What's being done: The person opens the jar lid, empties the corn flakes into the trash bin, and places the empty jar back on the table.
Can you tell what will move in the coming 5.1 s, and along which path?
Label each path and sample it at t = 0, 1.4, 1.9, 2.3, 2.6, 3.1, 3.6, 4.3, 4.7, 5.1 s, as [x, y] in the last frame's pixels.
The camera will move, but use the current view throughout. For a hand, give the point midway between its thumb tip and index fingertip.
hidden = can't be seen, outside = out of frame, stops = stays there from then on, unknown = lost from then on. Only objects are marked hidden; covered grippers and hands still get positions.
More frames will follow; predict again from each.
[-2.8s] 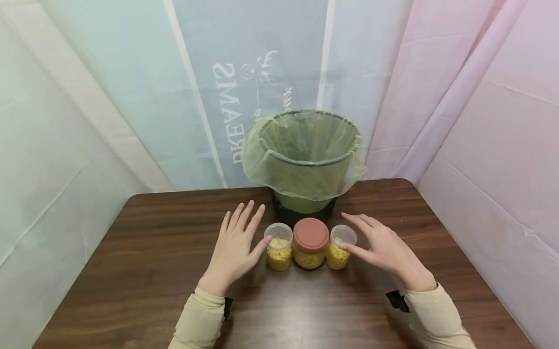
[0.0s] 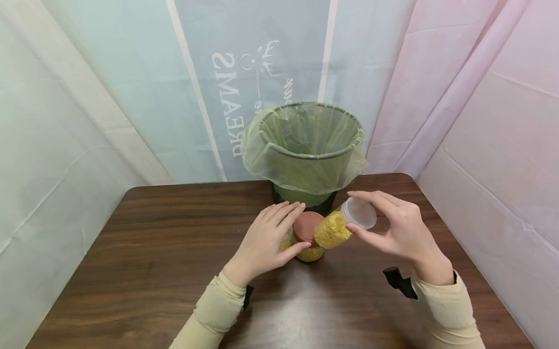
clear jar of corn flakes: [341, 225] [312, 230] [310, 228] [310, 225] [310, 224] [308, 227] [305, 232] [304, 236] stops
clear plastic jar lid: [360, 212] [334, 214] [333, 212] [333, 212] [332, 210] [330, 211] [328, 215] [330, 219] [328, 219] [324, 219]
left hand: [312, 227] [314, 235] [312, 231] [309, 229] [308, 227] [308, 232] [307, 237] [308, 242] [305, 241] [303, 240]
right hand: [357, 211] [331, 213] [331, 207] [333, 198] [332, 203] [332, 208] [330, 211] [330, 214] [327, 214] [325, 214]

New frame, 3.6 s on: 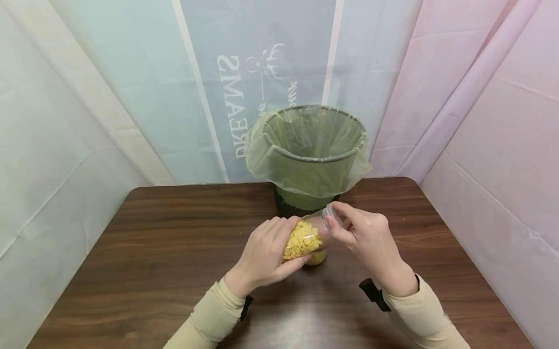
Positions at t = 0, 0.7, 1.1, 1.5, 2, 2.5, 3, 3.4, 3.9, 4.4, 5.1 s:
right hand: [334, 214] [333, 217] [330, 217] [328, 217] [332, 207] [329, 211] [326, 214] [329, 220] [332, 227] [337, 224] [325, 217]

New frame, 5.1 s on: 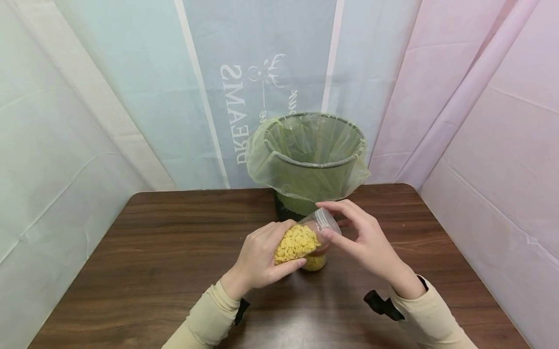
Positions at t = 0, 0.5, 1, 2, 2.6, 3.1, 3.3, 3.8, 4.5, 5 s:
clear jar of corn flakes: [304, 238] [305, 241] [306, 243] [304, 247] [305, 255] [301, 246] [297, 240] [288, 233] [274, 228] [262, 227]
clear plastic jar lid: [328, 223] [330, 227] [331, 228] [330, 236] [332, 240] [341, 231] [342, 228] [350, 222] [363, 220] [367, 219]
left hand: [305, 244] [306, 247] [307, 247] [308, 255] [305, 263] [305, 255] [303, 250] [296, 241] [283, 234] [272, 233]
right hand: [325, 221] [329, 227] [330, 229] [329, 241] [335, 245] [341, 233] [343, 229] [354, 225] [364, 223] [369, 220]

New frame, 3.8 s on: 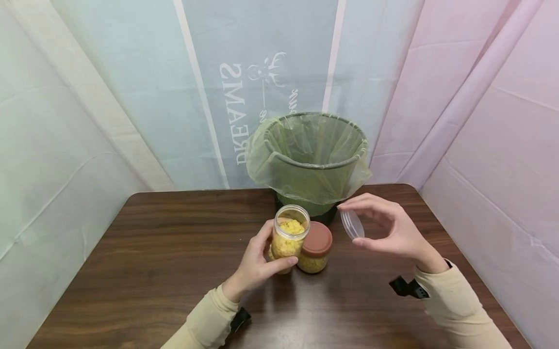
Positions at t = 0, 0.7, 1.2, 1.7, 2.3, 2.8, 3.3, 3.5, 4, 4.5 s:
clear jar of corn flakes: [289, 236] [274, 230] [263, 229] [251, 229] [246, 229] [243, 228] stops
clear plastic jar lid: [352, 224] [364, 222] [369, 221] [372, 215] [374, 207] [375, 203] [373, 199] stops
left hand: [297, 244] [284, 236] [273, 236] [262, 236] [255, 236] [253, 235] stops
right hand: [356, 227] [366, 225] [371, 221] [374, 215] [376, 207] [377, 202] [376, 198] stops

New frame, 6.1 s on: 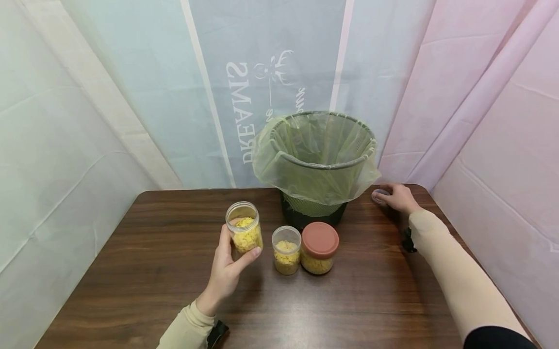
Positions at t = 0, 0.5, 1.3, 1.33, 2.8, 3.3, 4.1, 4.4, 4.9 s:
clear jar of corn flakes: [245, 229] [249, 228] [253, 218] [254, 218] [251, 181] [255, 163] [260, 139] [262, 136] [266, 134]
left hand: [255, 237] [259, 235] [264, 227] [264, 226] [259, 187] [260, 165] [259, 144] [260, 139] [260, 137]
right hand: [384, 190] [389, 184] [401, 168] [401, 168] [375, 149] stops

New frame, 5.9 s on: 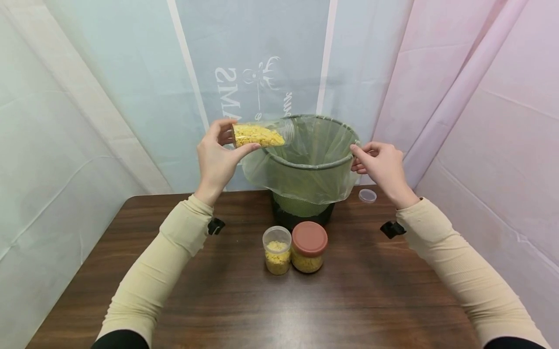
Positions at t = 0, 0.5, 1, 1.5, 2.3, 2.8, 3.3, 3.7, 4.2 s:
left hand: [250, 131] [252, 130] [255, 128] [254, 126] [254, 123] [256, 121] stops

